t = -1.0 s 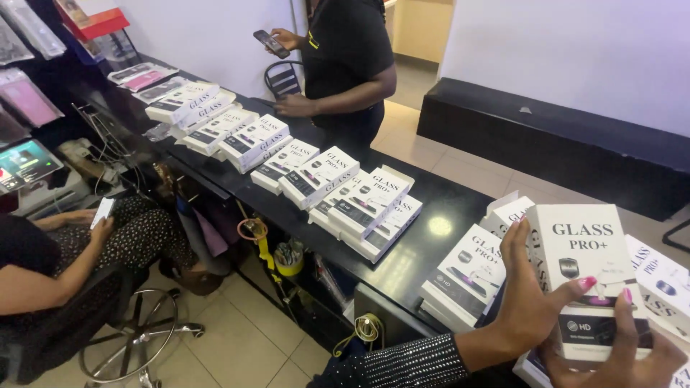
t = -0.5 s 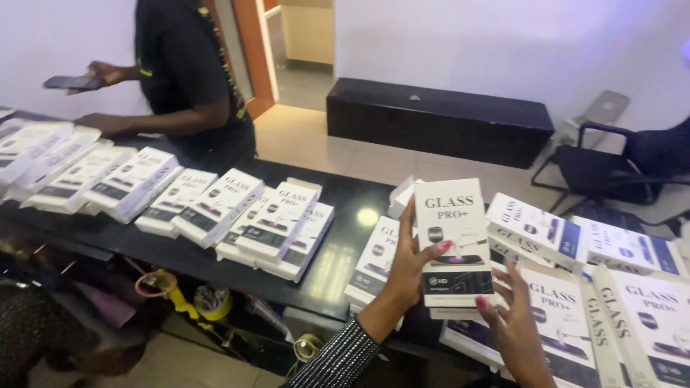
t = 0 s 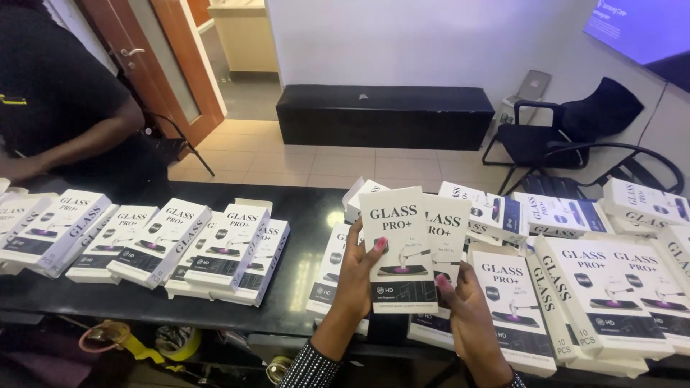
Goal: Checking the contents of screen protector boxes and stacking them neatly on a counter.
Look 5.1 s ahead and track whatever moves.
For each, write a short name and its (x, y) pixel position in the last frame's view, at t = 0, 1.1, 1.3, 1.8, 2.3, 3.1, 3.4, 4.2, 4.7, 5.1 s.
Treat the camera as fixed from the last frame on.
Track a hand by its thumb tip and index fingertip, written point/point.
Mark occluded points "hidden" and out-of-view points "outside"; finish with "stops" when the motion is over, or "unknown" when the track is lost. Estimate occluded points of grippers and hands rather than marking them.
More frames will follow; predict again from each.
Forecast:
white Glass Pro+ box: (398, 249) (318, 260) (285, 252) (277, 249) stops
white Glass Pro+ box: (444, 253) (452, 249) (396, 279) (361, 278) (360, 287) (337, 246) stops
stack of white Glass Pro+ boxes: (333, 272) (312, 286) (281, 278) (275, 255) stops
open-flap Glass Pro+ box: (364, 198) (364, 198) (364, 198) (364, 198) (371, 203) (399, 244) (392, 242) (362, 297) (363, 282) (383, 273)
white Glass Pro+ box: hidden (348, 211) (348, 211) (348, 211) (348, 211) (348, 211) (348, 211) (392, 219) (394, 209) (386, 222)
left hand: (385, 242)/(365, 217) (348, 311)/(360, 280) (315, 301)/(328, 271) (351, 273)/(352, 265) (367, 276)/(345, 260) (380, 268)/(403, 242) (376, 277)/(380, 262) (351, 224)/(381, 185) (359, 223)/(375, 189) (352, 235)/(365, 200)
right hand: (443, 278)/(457, 263) (462, 254)/(472, 233) (407, 278)/(423, 256) (371, 279)/(395, 244) (378, 227)/(391, 185) (409, 269)/(450, 232) (408, 266)/(446, 233) (396, 344)/(383, 269) (389, 333)/(387, 260) (409, 324)/(416, 242)

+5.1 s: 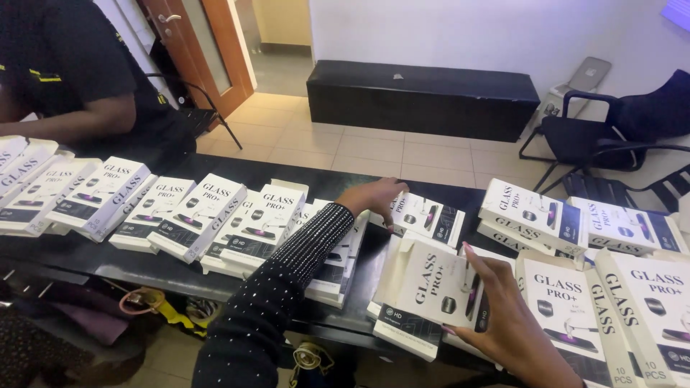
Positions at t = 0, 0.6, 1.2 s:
open-flap Glass Pro+ box: (440, 287) (487, 280) (466, 276)
left hand: (390, 231)/(406, 194) (454, 285)/(462, 264) (435, 273)/(435, 258)
right hand: (451, 335)/(468, 249) (463, 312)/(518, 271) (453, 303)/(504, 270)

